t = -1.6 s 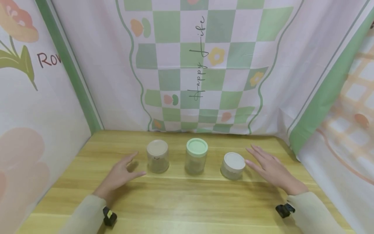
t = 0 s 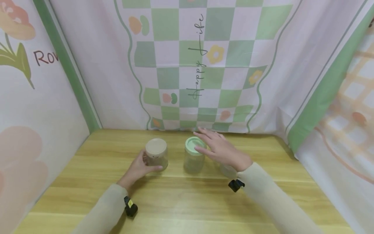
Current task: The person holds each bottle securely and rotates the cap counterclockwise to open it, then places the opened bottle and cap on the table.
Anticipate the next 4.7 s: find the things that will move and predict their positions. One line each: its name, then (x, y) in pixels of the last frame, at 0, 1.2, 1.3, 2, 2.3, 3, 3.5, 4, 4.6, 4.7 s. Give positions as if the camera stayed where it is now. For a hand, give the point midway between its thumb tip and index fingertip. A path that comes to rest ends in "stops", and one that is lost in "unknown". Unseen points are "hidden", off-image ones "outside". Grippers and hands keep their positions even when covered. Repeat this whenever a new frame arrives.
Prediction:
right hand: (202, 140) (160, 146) (158, 146) (158, 146) (159, 146) (159, 145) (158, 146) (156, 147) (160, 146) (160, 147)

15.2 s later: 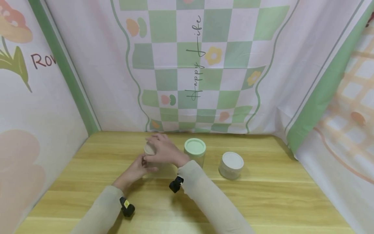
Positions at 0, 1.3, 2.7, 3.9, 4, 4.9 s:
beige jar lid: (154, 148) (153, 146) (150, 167) (149, 194) stops
right hand: (152, 148) (155, 146) (152, 169) (156, 192) (156, 194) (157, 190)

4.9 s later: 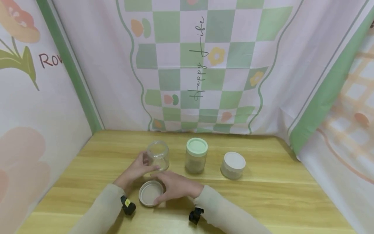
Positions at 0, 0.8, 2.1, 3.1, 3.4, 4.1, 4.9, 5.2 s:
left hand: (161, 158) (160, 150) (195, 153) (200, 157) stops
right hand: (159, 188) (173, 168) (207, 144) (202, 144) (201, 144) (201, 145) stops

